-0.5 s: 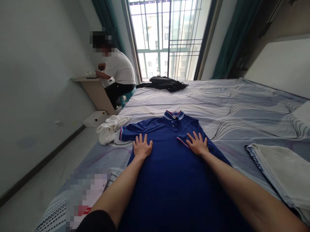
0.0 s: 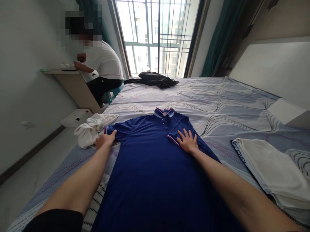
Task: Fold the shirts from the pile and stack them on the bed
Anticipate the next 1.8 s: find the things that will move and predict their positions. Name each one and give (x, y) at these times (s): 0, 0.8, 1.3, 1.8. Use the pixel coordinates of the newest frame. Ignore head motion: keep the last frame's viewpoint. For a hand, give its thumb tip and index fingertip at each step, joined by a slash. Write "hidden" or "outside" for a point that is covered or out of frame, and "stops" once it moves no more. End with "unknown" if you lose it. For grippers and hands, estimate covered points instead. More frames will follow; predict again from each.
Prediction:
blue polo shirt: (157, 171) (158, 163) (161, 161) (162, 157)
left hand: (116, 130)/(104, 137) (134, 124)/(130, 123) (147, 135)/(145, 128) (152, 128)/(148, 120)

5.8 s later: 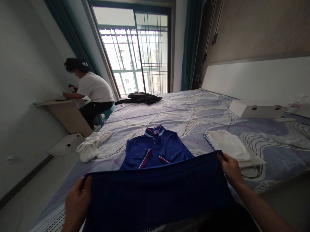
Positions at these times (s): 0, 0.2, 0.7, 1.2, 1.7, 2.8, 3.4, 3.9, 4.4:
blue polo shirt: (156, 180) (157, 172) (155, 157) (154, 152) (154, 148) (156, 154) (155, 150) (157, 152) (164, 186)
left hand: (90, 180)/(91, 182) (113, 160)/(115, 164) (114, 141)/(114, 146) (121, 130)/(121, 134) (143, 126)/(142, 122) (128, 135)/(126, 132) (114, 164)/(116, 165) (113, 175)/(115, 183) (103, 226)/(101, 230)
right hand: (217, 153)/(213, 153) (200, 148)/(199, 150) (192, 129)/(192, 133) (183, 123)/(185, 126) (162, 124)/(164, 119) (186, 129)/(187, 126) (195, 150)/(194, 150) (200, 155)/(200, 157) (218, 189)/(218, 179)

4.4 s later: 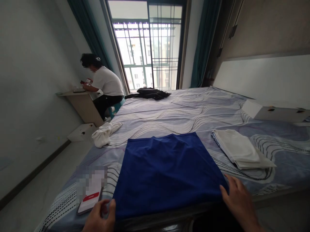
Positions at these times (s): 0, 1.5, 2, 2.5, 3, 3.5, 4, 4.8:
blue polo shirt: (167, 174) (165, 164) (165, 169) (166, 168) (162, 160) stops
left hand: (114, 197)/(112, 201) (137, 177)/(144, 169) unknown
right hand: (220, 183)/(220, 175) (210, 175)/(204, 165) (223, 192)/(215, 184) (220, 165)/(216, 164) (200, 143)/(200, 145) (175, 145)/(176, 137) (176, 148)/(178, 141) (208, 155)/(210, 149)

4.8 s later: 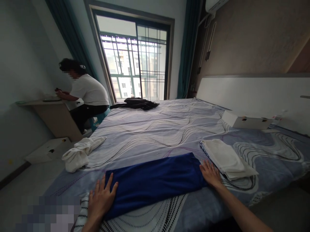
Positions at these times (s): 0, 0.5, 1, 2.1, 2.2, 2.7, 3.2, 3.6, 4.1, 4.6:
blue polo shirt: (155, 182) (159, 181) (164, 179) (183, 170) (183, 172) (164, 191) (166, 192) (163, 192) (165, 196) (165, 192)
left hand: (114, 184)/(111, 175) (92, 199)/(94, 189) unknown
right hand: (201, 169)/(202, 162) (123, 211)/(127, 187) (118, 189)/(118, 177) (194, 170)/(195, 170) (191, 173)/(193, 172) (180, 184)/(192, 170) (187, 169)/(185, 168) (187, 211)/(175, 187) (194, 219)/(176, 199) (159, 183)/(159, 170)

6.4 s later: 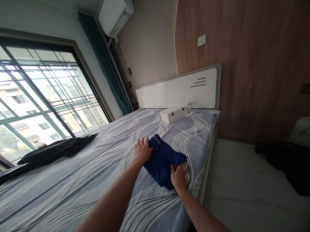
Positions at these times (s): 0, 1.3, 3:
blue polo shirt: (164, 161) (166, 168) (165, 169)
left hand: (151, 151)/(149, 141) outside unknown
right hand: (171, 165)/(172, 163) (159, 167)/(161, 157) outside

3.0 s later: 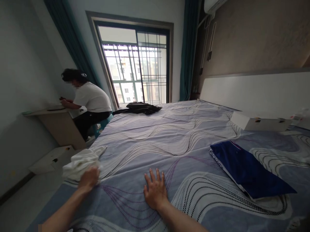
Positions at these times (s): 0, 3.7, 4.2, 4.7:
right hand: (143, 186)/(145, 174) outside (219, 215)/(234, 229) (197, 207)/(199, 201)

